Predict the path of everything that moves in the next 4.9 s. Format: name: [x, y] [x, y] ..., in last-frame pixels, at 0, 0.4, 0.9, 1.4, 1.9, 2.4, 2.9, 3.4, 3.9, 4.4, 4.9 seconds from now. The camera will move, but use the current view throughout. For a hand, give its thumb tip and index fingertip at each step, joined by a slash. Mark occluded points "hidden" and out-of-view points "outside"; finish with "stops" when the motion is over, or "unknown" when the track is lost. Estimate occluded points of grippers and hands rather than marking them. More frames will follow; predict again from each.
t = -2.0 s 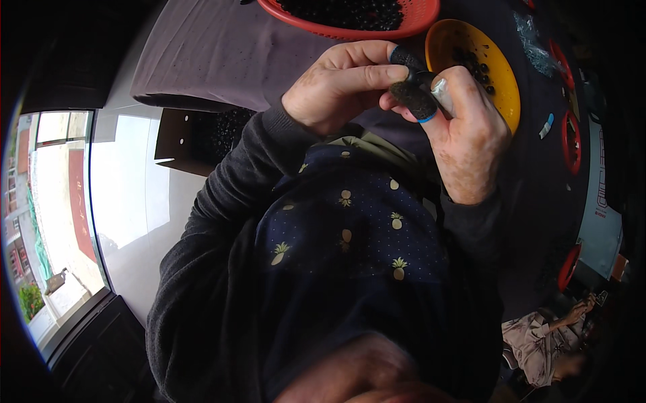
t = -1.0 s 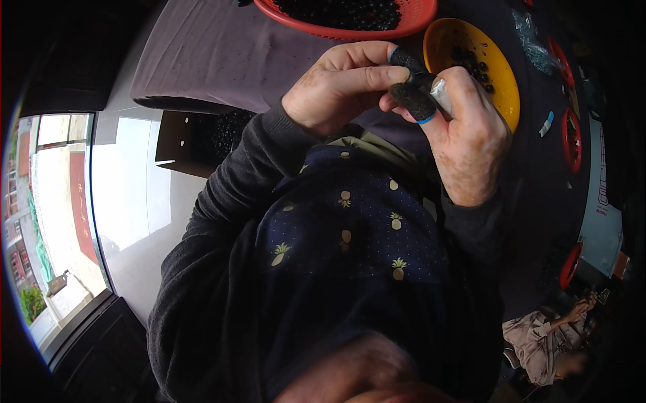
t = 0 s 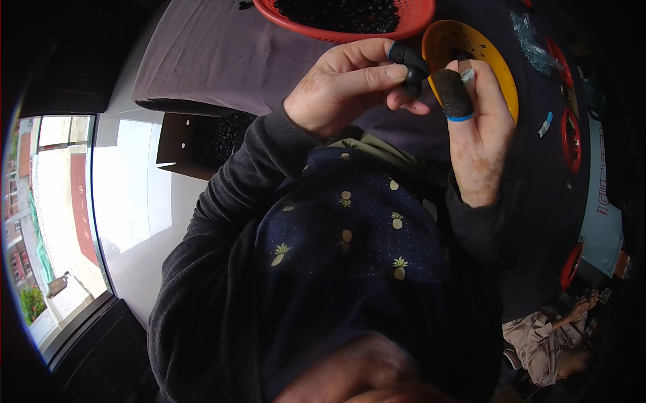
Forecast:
small knife with taped handle: [466, 76] [457, 77] [524, 130] [515, 145] [498, 138] [487, 135] [479, 130] [468, 125] [448, 83] hidden hidden
small round black fruit: [414, 76] [415, 80] [455, 107] hidden hidden hidden hidden hidden hidden hidden hidden
small round black fruit: hidden hidden hidden hidden hidden hidden hidden hidden [400, 18] [369, 77] [375, 84]
left hand: [400, 68]/[417, 71] [401, 76]/[428, 65] [449, 107]/[456, 104] [484, 96]/[483, 77] outside outside/[380, 1] [355, 5]/outside [351, 3]/outside [390, 10]/[394, 18] [357, 81]/[376, 81] [363, 83]/[381, 81]
right hand: [444, 78]/[447, 74] [438, 85]/[434, 73] [508, 118]/[499, 116] [498, 133]/[494, 132] [476, 129]/[479, 129] [461, 128]/[467, 125] [452, 126]/[460, 123] [441, 121]/[449, 120] [432, 82]/[441, 75] [365, 89]/[388, 81] [373, 97]/[393, 91]

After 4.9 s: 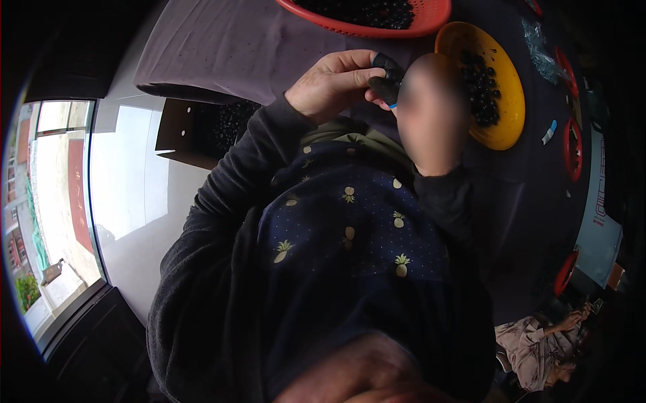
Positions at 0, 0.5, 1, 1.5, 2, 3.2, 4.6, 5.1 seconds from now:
small knife with taped handle: hidden hidden hidden hidden hidden hidden [381, 112] [447, 85]
left hand: [379, 72]/[397, 72] [379, 72]/[391, 80] [380, 76]/[397, 76] [382, 77]/[400, 76] [381, 76]/[398, 82] [459, 98]/[468, 84] outside outside/[408, 1]
right hand: [387, 88]/[408, 83] [381, 95]/[402, 90] [387, 93]/[411, 94] [390, 92]/[410, 95] [390, 93]/[413, 90] [402, 135]/[407, 118] [397, 128]/[391, 110] [425, 82]/[439, 69]

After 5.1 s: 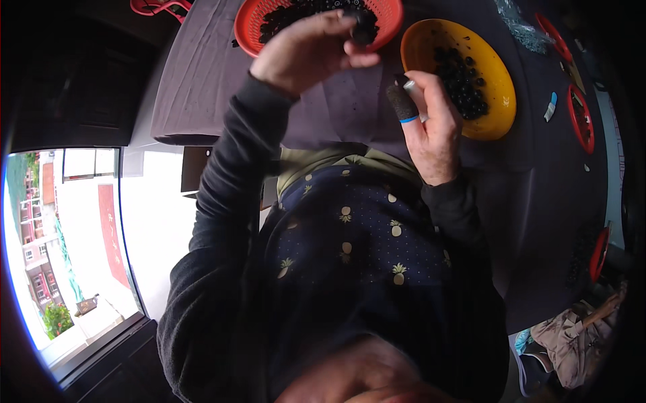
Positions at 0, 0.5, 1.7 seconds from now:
small round black fruit: [360, 23] [351, 76] [355, 78]
left hand: [336, 21]/[350, 23] [335, 74]/[360, 76] [342, 75]/[356, 83]
right hand: [392, 96]/[401, 79] [371, 95]/[354, 66] [366, 91]/[382, 86]

